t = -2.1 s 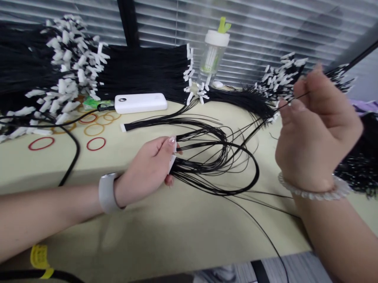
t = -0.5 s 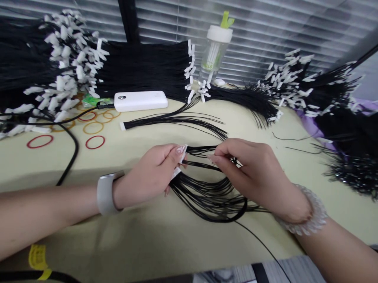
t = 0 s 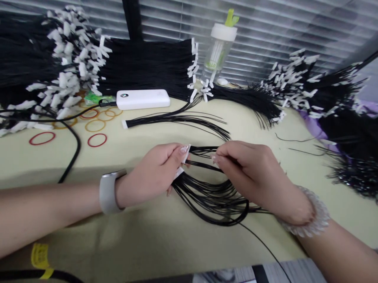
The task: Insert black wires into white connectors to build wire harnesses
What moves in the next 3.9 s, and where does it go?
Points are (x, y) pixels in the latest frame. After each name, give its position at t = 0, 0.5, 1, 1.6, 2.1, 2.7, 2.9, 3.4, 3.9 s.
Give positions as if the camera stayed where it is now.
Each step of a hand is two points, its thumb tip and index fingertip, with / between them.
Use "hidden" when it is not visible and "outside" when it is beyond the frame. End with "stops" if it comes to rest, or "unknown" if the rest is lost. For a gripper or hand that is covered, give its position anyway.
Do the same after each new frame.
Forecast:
black wire harness with white connectors: (208, 187) (206, 185) (208, 195) (207, 197) (207, 195) (207, 197) (207, 199) (209, 200) (210, 168)
left hand: (190, 148)/(188, 166) (189, 147)/(188, 166) (194, 157)/(184, 177) (194, 156)/(182, 176) (193, 154)/(183, 175) (193, 155)/(182, 174) (193, 152)/(182, 174) (194, 155)/(185, 172) (191, 149)/(187, 167)
right hand: (219, 159)/(222, 167) (220, 158)/(221, 162) (211, 166)/(208, 169) (214, 167)/(209, 170) (211, 166)/(207, 168) (208, 165)/(203, 168) (203, 164)/(204, 168) (208, 160)/(208, 160) (192, 202)/(204, 207)

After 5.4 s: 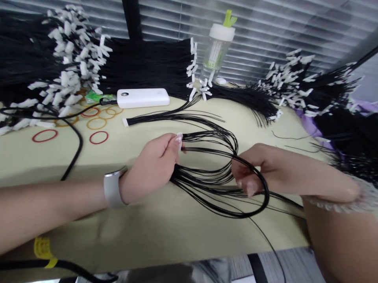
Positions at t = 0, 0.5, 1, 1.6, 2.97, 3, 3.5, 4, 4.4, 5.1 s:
black wire harness with white connectors: (211, 175) (210, 167) (210, 167) (211, 171) (209, 186) (209, 186) (212, 185) (210, 160) (209, 162) (209, 164)
left hand: (182, 137)/(178, 158) (181, 133)/(181, 152) (182, 136)/(182, 155) (185, 138)/(180, 161) (192, 148)/(184, 168) (193, 148)/(185, 168) (193, 147)/(185, 167) (179, 130)/(176, 151) (181, 133)/(180, 153) (181, 133)/(178, 154)
right hand: (236, 188)/(252, 190) (198, 178)/(217, 191) (193, 179)/(202, 189) (301, 95)/(293, 88) (209, 156)/(205, 162) (209, 157)/(205, 162) (207, 157)/(216, 145) (223, 165)/(245, 175) (190, 175)/(202, 187) (276, 112)/(271, 104)

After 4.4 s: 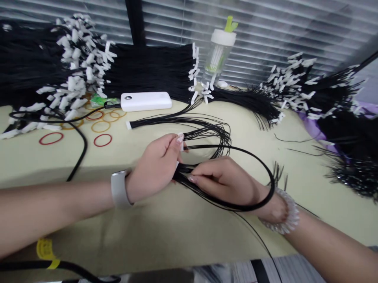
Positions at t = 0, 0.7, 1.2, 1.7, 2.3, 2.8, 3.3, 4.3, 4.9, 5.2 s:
black wire harness with white connectors: (211, 165) (211, 167) (211, 178) (210, 183) (210, 184) (210, 193) (210, 195) (218, 165) (215, 169) (216, 171)
left hand: (184, 136)/(182, 156) (184, 137)/(181, 157) (188, 141)/(183, 162) (189, 142)/(185, 165) (191, 143)/(186, 166) (195, 149)/(187, 172) (195, 152)/(187, 175) (185, 136)/(181, 157) stops
right hand: (193, 178)/(205, 190) (278, 116)/(273, 108) (222, 153)/(222, 156) (215, 155)/(213, 158) (219, 161)/(218, 163) (209, 168)/(210, 169) (208, 170)/(210, 173) (238, 151)/(267, 162) (199, 179)/(202, 186) (228, 154)/(226, 158)

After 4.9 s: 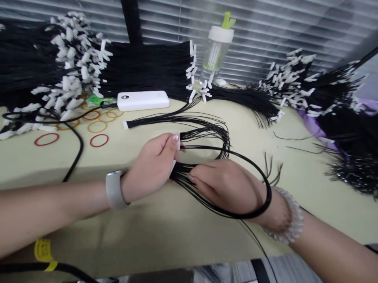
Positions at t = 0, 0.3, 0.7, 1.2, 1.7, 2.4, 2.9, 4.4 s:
black wire harness with white connectors: (211, 168) (212, 170) (211, 174) (208, 182) (207, 185) (207, 191) (211, 167) (210, 171)
left hand: (179, 136)/(177, 156) (181, 137)/(178, 159) (184, 140)/(179, 163) (186, 141)/(181, 165) (189, 144)/(181, 168) (190, 155)/(183, 174) (177, 135)/(177, 157) (181, 137)/(178, 161)
right hand: (196, 179)/(199, 186) (225, 153)/(223, 157) (297, 95)/(308, 70) (212, 159)/(212, 167) (213, 164)/(214, 171) (203, 162)/(203, 168) (229, 166)/(262, 173) (228, 144)/(224, 147)

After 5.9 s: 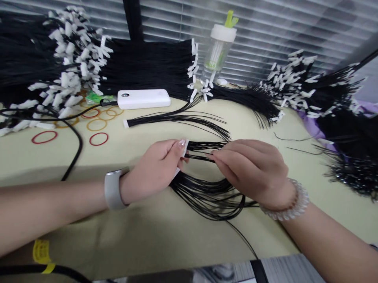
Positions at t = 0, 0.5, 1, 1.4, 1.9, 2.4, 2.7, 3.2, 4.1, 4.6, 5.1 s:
black wire harness with white connectors: (207, 182) (207, 192) (210, 184) (209, 167) (211, 168) (209, 170) (209, 172) (210, 186) (208, 180) (213, 167) (214, 165)
left hand: (188, 141)/(183, 165) (192, 146)/(185, 170) (187, 140)/(181, 164) (179, 133)/(177, 156) (182, 134)/(178, 158) (182, 136)/(178, 160) (184, 138)/(179, 161) (192, 146)/(185, 168) (188, 142)/(183, 164) (182, 133)/(177, 155) (181, 132)/(177, 153)
right hand: (219, 162)/(216, 162) (210, 164)/(210, 171) (214, 162)/(223, 153) (208, 182)/(230, 188) (194, 177)/(195, 181) (275, 109)/(267, 103) (264, 112)/(273, 87) (210, 156)/(207, 161) (209, 155)/(217, 155) (225, 179)/(257, 185) unknown

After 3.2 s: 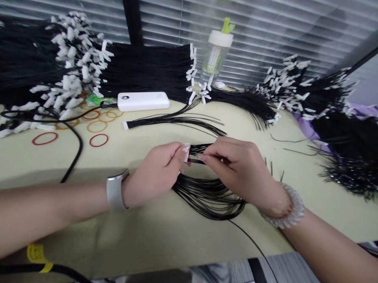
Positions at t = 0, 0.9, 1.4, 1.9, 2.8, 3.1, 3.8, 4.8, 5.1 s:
black wire harness with white connectors: (208, 186) (206, 180) (211, 167) (212, 165) (211, 167) (209, 168) (208, 175) (205, 184) (204, 185)
left hand: (191, 147)/(184, 168) (187, 143)/(182, 164) (181, 134)/(176, 155) (180, 133)/(177, 154) (181, 136)/(179, 158) (182, 136)/(179, 158) (185, 140)/(181, 164) (187, 142)/(183, 167) (188, 143)/(182, 168)
right hand: (208, 157)/(205, 161) (207, 156)/(215, 156) (222, 179)/(253, 185) unknown

